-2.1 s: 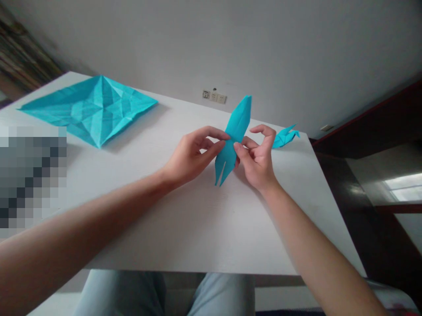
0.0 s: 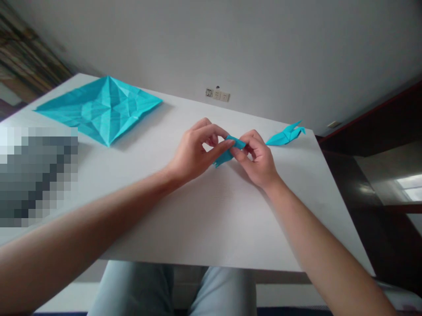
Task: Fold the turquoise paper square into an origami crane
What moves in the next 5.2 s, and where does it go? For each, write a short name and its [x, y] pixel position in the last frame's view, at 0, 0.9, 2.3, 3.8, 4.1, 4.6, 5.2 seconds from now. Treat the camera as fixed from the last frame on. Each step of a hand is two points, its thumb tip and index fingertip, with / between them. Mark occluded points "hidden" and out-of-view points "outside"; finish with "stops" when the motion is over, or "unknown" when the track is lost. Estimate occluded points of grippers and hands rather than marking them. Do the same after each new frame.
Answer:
partly folded turquoise paper crane: [229, 149] [240, 145] [230, 152] [233, 143] [234, 141] [228, 145] [230, 158]
left hand: [238, 142]/[226, 143] [235, 160]/[222, 162] [233, 145]/[222, 134] [240, 155]/[227, 151] [234, 152]/[227, 154] [230, 145]/[224, 151] [232, 168]/[218, 161]
right hand: [226, 148]/[232, 154] [245, 134]/[250, 145] [223, 160]/[232, 157] [227, 150]/[238, 142] [228, 147]/[244, 140] [231, 145]/[234, 149] [227, 151]/[234, 136]

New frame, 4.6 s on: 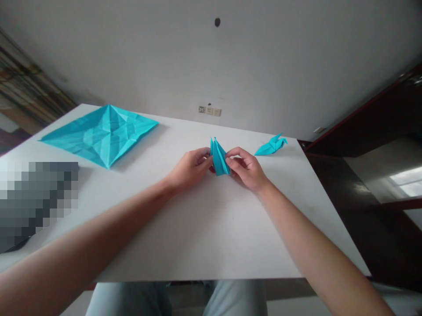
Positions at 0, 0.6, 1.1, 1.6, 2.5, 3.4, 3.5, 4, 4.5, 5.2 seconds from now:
partly folded turquoise paper crane: [220, 159] [223, 171] [225, 179] [221, 167] [223, 165] [218, 156] [221, 157] [221, 159] [221, 158] [222, 163]
left hand: [221, 158]/[217, 165] [225, 179]/[212, 174] [224, 177]/[213, 178] [228, 163]/[213, 166] [230, 166]/[217, 163] [226, 160]/[214, 161] [225, 163]/[213, 166] [221, 159]/[216, 156] [220, 160]/[213, 142] [213, 154]/[211, 146]
right hand: [221, 160]/[226, 161] [218, 164]/[225, 151] [224, 159]/[231, 161] [219, 166]/[228, 167] [222, 161]/[230, 166] [215, 178]/[224, 162] [216, 172]/[224, 164] [219, 164]/[227, 169] [220, 160]/[229, 167] [221, 161]/[227, 167]

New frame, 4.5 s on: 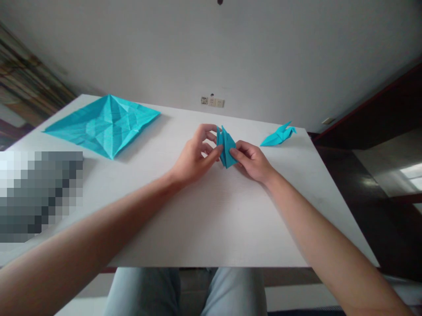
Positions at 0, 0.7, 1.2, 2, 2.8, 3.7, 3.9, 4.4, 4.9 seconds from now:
partly folded turquoise paper crane: [226, 148] [227, 153] [227, 155] [226, 158] [225, 161] [225, 162] [225, 162] [226, 158] [227, 153]
left hand: [225, 150]/[218, 131] [217, 144]/[216, 135] [218, 140]/[210, 140] [217, 146]/[217, 145] [217, 149]/[219, 148] [218, 151]/[219, 150] [218, 151]/[219, 150] [224, 147]/[217, 143] [224, 148]/[217, 135]
right hand: [226, 149]/[234, 158] [226, 150]/[232, 158] [225, 152]/[232, 159] [223, 154]/[229, 160] [222, 157]/[227, 162] [221, 159]/[226, 163] [221, 159]/[226, 163] [223, 154]/[229, 160] [225, 152]/[232, 154]

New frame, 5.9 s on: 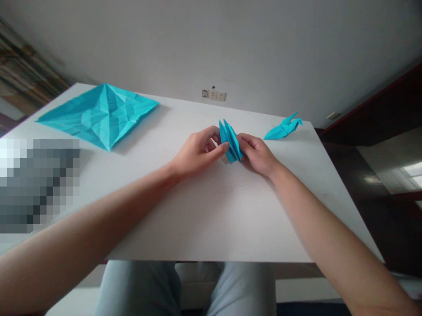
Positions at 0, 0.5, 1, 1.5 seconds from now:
left hand: [230, 147]/[222, 147] [227, 147]/[219, 151] [226, 152]/[218, 154] [226, 153]/[218, 156]
right hand: [231, 136]/[231, 151] [228, 141]/[229, 150] [225, 144]/[230, 151] [225, 146]/[229, 153]

